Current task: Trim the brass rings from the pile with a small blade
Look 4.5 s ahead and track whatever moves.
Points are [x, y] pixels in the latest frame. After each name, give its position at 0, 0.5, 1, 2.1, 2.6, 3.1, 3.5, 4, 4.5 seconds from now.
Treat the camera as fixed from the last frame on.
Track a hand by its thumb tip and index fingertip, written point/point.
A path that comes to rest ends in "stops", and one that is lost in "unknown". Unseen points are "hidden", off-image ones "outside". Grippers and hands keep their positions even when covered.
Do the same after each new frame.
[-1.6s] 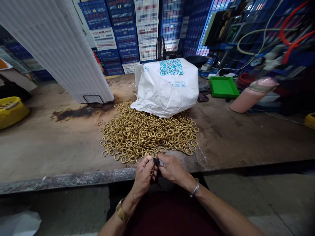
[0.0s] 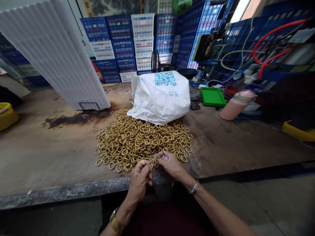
small trimming blade: [164, 156] [165, 157] [161, 159] [161, 160] [159, 159] [157, 158] [166, 155] stops
brass ring: [156, 158] [155, 166] [153, 166] [162, 181] hidden hidden hidden hidden hidden
left hand: [149, 164]/[150, 165] [154, 168]/[156, 166] [153, 167]/[155, 174] [158, 180]/[158, 189] [148, 194]/[147, 205] unknown
right hand: [157, 159]/[158, 159] [157, 161]/[158, 163] [153, 164]/[156, 166] [162, 163]/[159, 160] [158, 161]/[158, 157] [160, 161]/[157, 157] [161, 155]/[160, 158] [159, 158]/[161, 163] [161, 157]/[161, 159]

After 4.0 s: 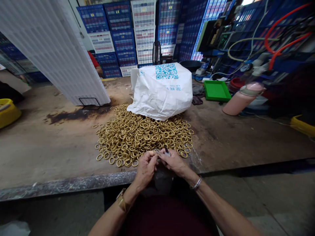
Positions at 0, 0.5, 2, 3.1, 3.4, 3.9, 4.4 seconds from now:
small trimming blade: [167, 152] [168, 151] [161, 162] [154, 153] [157, 151] [162, 154] [163, 155]
brass ring: [157, 154] [156, 153] [156, 161] [146, 172] [145, 175] hidden hidden
left hand: [158, 156]/[159, 157] [156, 154]/[156, 158] [157, 161]/[156, 162] [145, 162]/[147, 170] [148, 160]/[148, 164] [154, 160]/[155, 161] [156, 161]/[157, 166]
right hand: [158, 154]/[161, 158] [160, 153]/[160, 154] [161, 162]/[157, 162] [156, 154]/[154, 151] [158, 153]/[156, 153] [154, 158]/[154, 158] [156, 156]/[158, 160]

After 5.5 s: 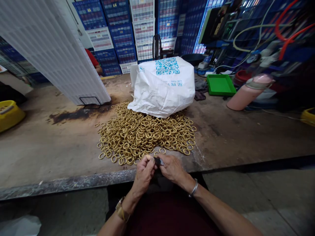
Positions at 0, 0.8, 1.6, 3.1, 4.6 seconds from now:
small trimming blade: [159, 161] [158, 155] [164, 157] [159, 163] [166, 153]
brass ring: [154, 159] [143, 167] hidden hidden hidden
bunch of brass rings: hidden [142, 175] hidden hidden [148, 172]
left hand: [153, 158]/[154, 165] [141, 161]/[145, 163] [155, 159]/[156, 159] [155, 160]/[154, 162] [151, 159]/[151, 158]
right hand: [161, 163]/[158, 163] [158, 158]/[157, 153] [157, 157]/[156, 161] [162, 165]/[158, 166] [159, 157]/[161, 159]

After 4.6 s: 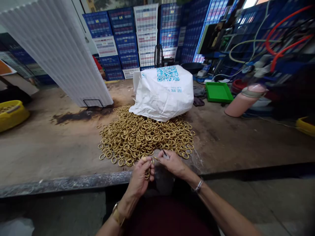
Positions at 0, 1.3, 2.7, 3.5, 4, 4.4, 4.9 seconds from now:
small trimming blade: [165, 155] [164, 159] [162, 148] [166, 154] [164, 157] [166, 155] [159, 166]
left hand: [151, 161]/[150, 160] [153, 162]/[154, 168] [149, 165]/[152, 168] [155, 164]/[159, 158] [157, 164]/[158, 168] [154, 163]/[155, 169] [155, 162]/[154, 169]
right hand: [158, 158]/[160, 161] [159, 159]/[158, 163] [165, 150]/[164, 148] [161, 162]/[161, 160] [157, 160]/[160, 164] [159, 158]/[160, 162] [160, 168]/[158, 171]

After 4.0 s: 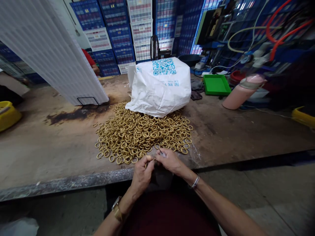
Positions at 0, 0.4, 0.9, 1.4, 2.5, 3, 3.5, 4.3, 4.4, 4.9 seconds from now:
small trimming blade: [162, 153] [164, 151] [157, 162] [158, 152] [161, 153] [159, 152] [160, 153] [157, 165] [158, 157] [151, 157]
bunch of brass rings: hidden hidden hidden hidden [145, 173] [149, 174] [151, 176] [150, 178] [148, 189] hidden
brass ring: hidden hidden hidden hidden [151, 161] [150, 160] [152, 161] [151, 162] [153, 171] hidden
left hand: [155, 161]/[156, 164] [152, 160]/[153, 166] [153, 159]/[153, 165] [151, 165]/[153, 172] [148, 159]/[150, 159] [151, 161]/[151, 163] [152, 161]/[154, 166] [150, 164]/[150, 173] [151, 171]/[153, 178] [153, 181]/[154, 182]
right hand: [155, 156]/[158, 160] [157, 155]/[158, 159] [158, 164]/[156, 167] [160, 155]/[158, 151] [153, 161]/[156, 162] [152, 156]/[155, 159] [152, 157]/[156, 161] [160, 166]/[155, 166] [161, 161]/[158, 159] [154, 159]/[151, 156]

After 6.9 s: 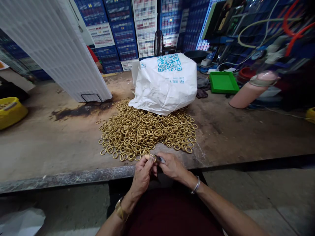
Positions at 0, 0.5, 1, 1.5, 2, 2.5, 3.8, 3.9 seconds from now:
small trimming blade: [160, 159] [158, 162] [157, 162] [157, 164] [154, 156] [158, 154] [158, 160] [157, 160]
brass ring: [154, 159] [151, 158] [151, 158] [150, 161] [139, 171] hidden hidden hidden
left hand: [152, 158]/[154, 162] [151, 158]/[150, 160] [152, 158]/[151, 157] [151, 159]/[150, 160] [141, 167]/[142, 164] [145, 162]/[146, 163] [153, 156]/[153, 163] [153, 156]/[153, 164]
right hand: [160, 162]/[157, 165] [160, 165]/[156, 165] [159, 164]/[156, 165] [159, 165]/[155, 164] [152, 158]/[153, 154] [156, 156]/[155, 156] [160, 162]/[157, 163] [160, 162]/[158, 163]

